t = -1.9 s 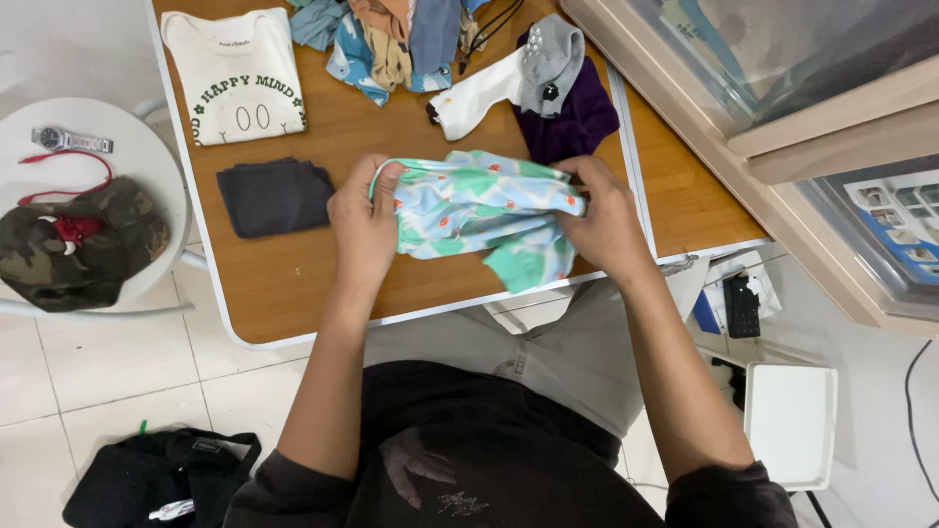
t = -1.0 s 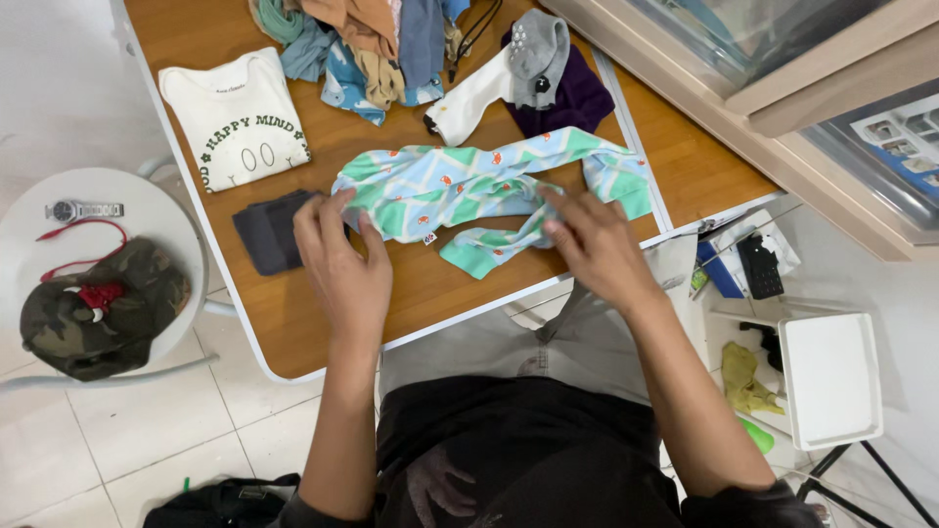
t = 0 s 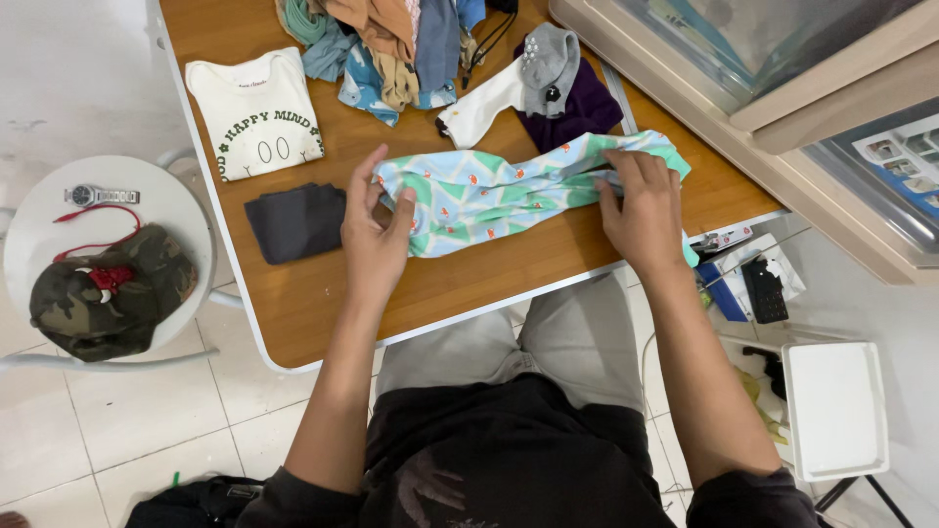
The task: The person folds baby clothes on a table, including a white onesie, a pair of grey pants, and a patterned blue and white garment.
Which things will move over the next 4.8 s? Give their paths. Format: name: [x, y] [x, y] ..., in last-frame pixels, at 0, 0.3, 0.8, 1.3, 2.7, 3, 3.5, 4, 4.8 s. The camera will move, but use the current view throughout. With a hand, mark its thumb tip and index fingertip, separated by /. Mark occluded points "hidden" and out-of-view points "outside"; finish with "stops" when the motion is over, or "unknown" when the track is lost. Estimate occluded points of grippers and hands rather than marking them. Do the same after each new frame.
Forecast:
blue and green patterned baby pants: [514, 194] [512, 207] [509, 228] [517, 206] [536, 193] [511, 189] [477, 208] stops
left hand: [409, 194]/[385, 155] [421, 226]/[408, 185] [402, 216]/[399, 191] [392, 192]/[402, 151] [388, 198]/[352, 134] [381, 200]/[347, 138] [376, 244]/[367, 236] [359, 250]/[353, 236] [352, 261]/[348, 243]
right hand: [604, 185]/[608, 151] [600, 194]/[611, 169] [643, 209]/[636, 185] [691, 183]/[697, 175] [472, 192]/[458, 167] [401, 177]/[377, 139] [405, 137]/[392, 121] [385, 135]/[379, 125] [401, 128]/[398, 122]

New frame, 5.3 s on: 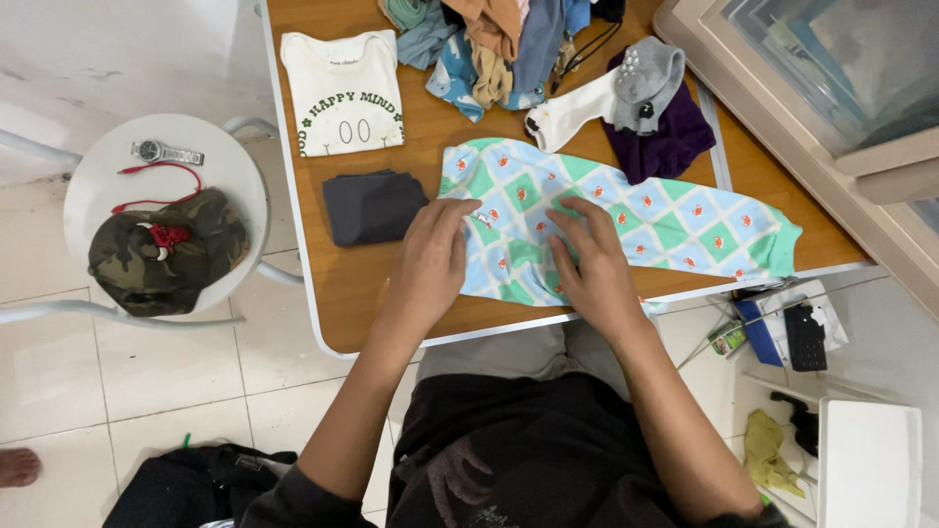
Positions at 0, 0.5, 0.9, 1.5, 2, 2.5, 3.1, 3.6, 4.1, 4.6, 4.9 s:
blue and green patterned baby pants: [565, 208] [597, 222] [596, 222] [584, 212] [595, 218] [579, 209] [581, 206] [594, 197] [591, 196] [585, 195] [593, 203]
dark purple garment: [669, 136] [669, 136] [669, 136] [669, 136] [677, 128] [651, 75] stops
left hand: [461, 228]/[473, 203] [469, 160]/[475, 134] [460, 144]/[463, 146] [462, 143]/[455, 121] [541, 224]/[548, 195] [543, 227]/[553, 184] [528, 255]/[563, 214] [496, 141]/[500, 126] [510, 122]/[497, 119] [552, 181]/[559, 149] [560, 206]/[558, 143]
right hand: [552, 240]/[551, 212] [688, 282]/[691, 256] [692, 261]/[698, 233] [701, 249]/[701, 230] [653, 177]/[648, 152] [604, 145]/[602, 116] [620, 139]/[625, 134] [521, 229]/[526, 187] [514, 251]/[516, 217] [565, 206]/[579, 168] [643, 209]/[678, 161]

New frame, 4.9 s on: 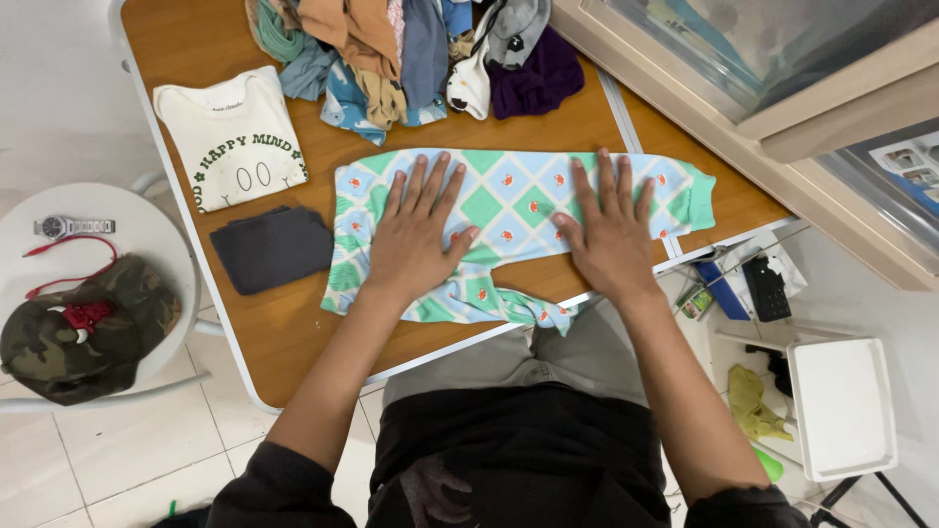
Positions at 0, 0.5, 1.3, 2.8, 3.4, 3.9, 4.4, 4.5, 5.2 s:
left hand: [475, 229]/[458, 168] [492, 216]/[490, 165] [480, 198]/[456, 152] [453, 209]/[454, 183] [466, 223]/[460, 165] [453, 218]/[461, 166] [535, 218]/[540, 172] [546, 218]/[546, 172] [466, 199]/[448, 150]
right hand: [556, 215]/[580, 161] [550, 209]/[570, 160] [533, 229]/[550, 177] [530, 212]/[542, 176] [512, 208]/[532, 157] [557, 201]/[579, 149] [609, 197]/[648, 149] [609, 196]/[650, 149] [523, 202]/[543, 149]

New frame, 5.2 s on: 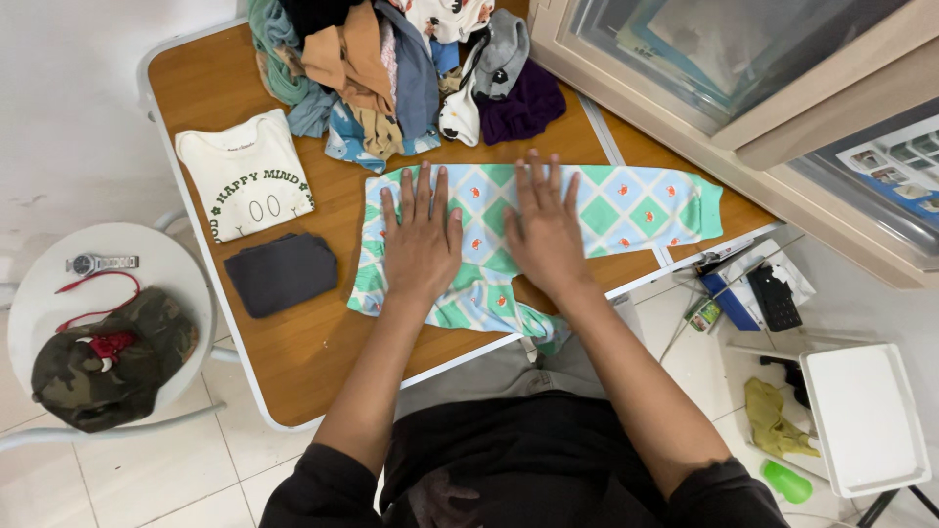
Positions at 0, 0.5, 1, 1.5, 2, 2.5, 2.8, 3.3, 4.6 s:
blue and green patterned baby pants: [506, 227] [506, 227] [506, 227] [506, 227] [506, 227] [506, 227] [506, 227] [505, 229] [492, 208]
left hand: [457, 212]/[439, 170] [453, 217]/[438, 170] [497, 216]/[482, 171] [460, 209]/[433, 164] [448, 212]/[423, 168] [444, 213]/[420, 167] [420, 202]/[386, 164] [384, 189]/[364, 180] [438, 247]/[435, 206]
right hand: [511, 214]/[526, 163] [544, 208]/[570, 160] [592, 202]/[623, 160] [592, 203]/[624, 162] [546, 207]/[577, 161] [535, 223]/[553, 175] [551, 221]/[569, 175] [551, 223]/[569, 178] [509, 316]/[510, 290]

